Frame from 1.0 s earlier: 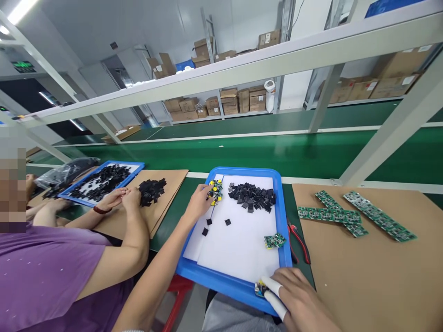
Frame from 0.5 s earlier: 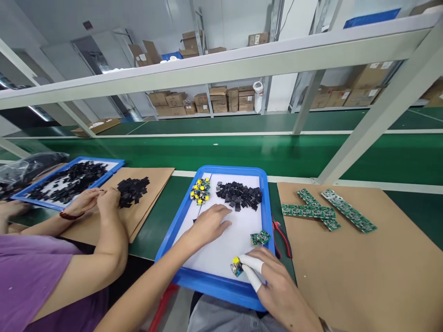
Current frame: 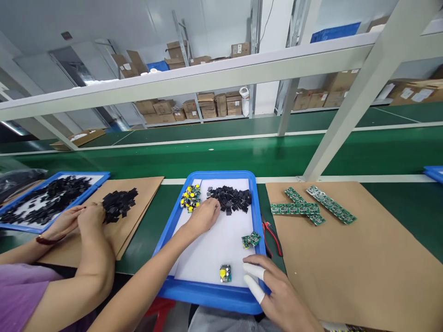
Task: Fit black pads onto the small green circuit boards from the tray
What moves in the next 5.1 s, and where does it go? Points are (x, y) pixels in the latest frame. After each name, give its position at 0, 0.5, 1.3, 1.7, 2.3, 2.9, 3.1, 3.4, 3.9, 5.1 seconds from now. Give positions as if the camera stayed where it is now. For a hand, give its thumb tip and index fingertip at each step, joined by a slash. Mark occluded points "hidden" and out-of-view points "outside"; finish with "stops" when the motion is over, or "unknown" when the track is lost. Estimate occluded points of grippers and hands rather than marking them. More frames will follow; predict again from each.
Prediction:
small green circuit board with yellow transformer: (225, 273) (225, 273) (225, 273) (230, 266) (234, 269) (232, 271) (234, 274) (234, 275) (235, 273) (236, 279)
black square pad: hidden (248, 262) (252, 274) (249, 275) (240, 268) (237, 267) (237, 270) (238, 272) (238, 270) hidden
left hand: (217, 208)/(220, 211) (239, 263)/(245, 263) (221, 269)/(222, 255) (227, 270)/(233, 255) (233, 278)/(236, 258) (237, 282)/(236, 263) (237, 285)/(237, 265) (238, 285)/(238, 266) (236, 285)/(237, 266) (238, 290)/(239, 271)
right hand: (252, 279)/(243, 270) (251, 264)/(244, 254) (256, 276)/(254, 269) (254, 275)/(252, 270) (245, 274)/(242, 269) (244, 273)/(239, 275) (244, 273)/(239, 277) (245, 277)/(240, 282) (242, 277)/(240, 276) (244, 282)/(243, 285)

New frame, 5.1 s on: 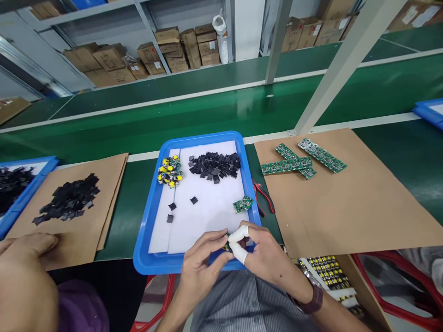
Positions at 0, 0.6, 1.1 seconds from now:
left hand: (231, 255)/(230, 240) (230, 251)/(230, 235) (227, 250)/(227, 231)
right hand: (236, 246)/(235, 251) (236, 244)/(230, 246) (235, 243)/(229, 239)

